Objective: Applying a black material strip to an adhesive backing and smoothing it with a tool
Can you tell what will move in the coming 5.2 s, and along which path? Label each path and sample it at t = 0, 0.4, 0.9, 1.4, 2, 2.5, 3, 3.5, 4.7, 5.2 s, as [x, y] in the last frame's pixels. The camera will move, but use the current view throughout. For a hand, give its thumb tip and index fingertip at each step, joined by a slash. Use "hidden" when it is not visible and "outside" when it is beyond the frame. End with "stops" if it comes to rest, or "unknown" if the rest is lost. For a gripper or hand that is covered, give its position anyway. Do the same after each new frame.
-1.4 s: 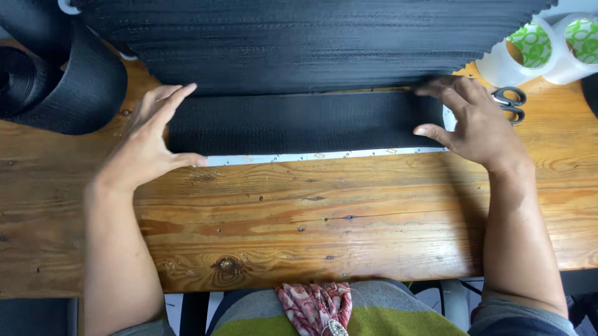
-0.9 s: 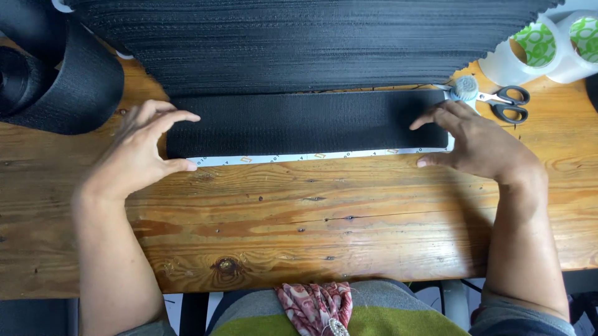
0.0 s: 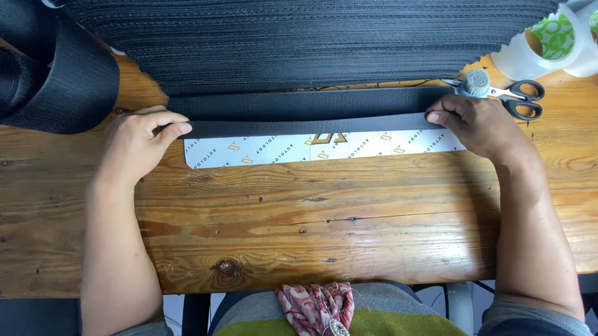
left hand: [188, 124]/[188, 125] [188, 125]/[188, 126] [184, 130]/[185, 126] [188, 141]/[191, 138] [186, 122]/[184, 121] [179, 132]/[177, 122] [182, 137]/[176, 133] [180, 133]/[173, 127] [184, 123]/[181, 125] [186, 143]/[186, 139]
right hand: [433, 114]/[432, 117] [432, 115]/[430, 118] [435, 141]/[422, 116] [444, 128]/[430, 120] [433, 114]/[441, 119] [441, 126]/[443, 119] [441, 125]/[448, 128] [440, 118]/[448, 117] [429, 119]/[433, 122] [433, 128]/[433, 123]

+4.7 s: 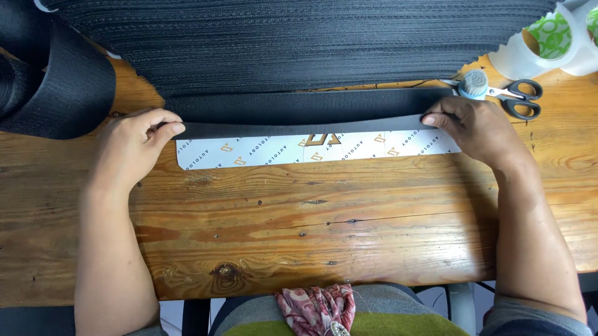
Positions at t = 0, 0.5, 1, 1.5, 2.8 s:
black textured material strip: [306, 113] [308, 118] [310, 122] stops
left hand: [180, 126]/[178, 128] [182, 146]/[182, 142] [194, 166]/[196, 125] [189, 159]/[194, 143] [197, 142]/[192, 122]
right hand: [427, 118]/[431, 121] [431, 128]/[431, 123] [431, 149]/[431, 131] [431, 145]/[432, 132] [439, 133]/[432, 96]

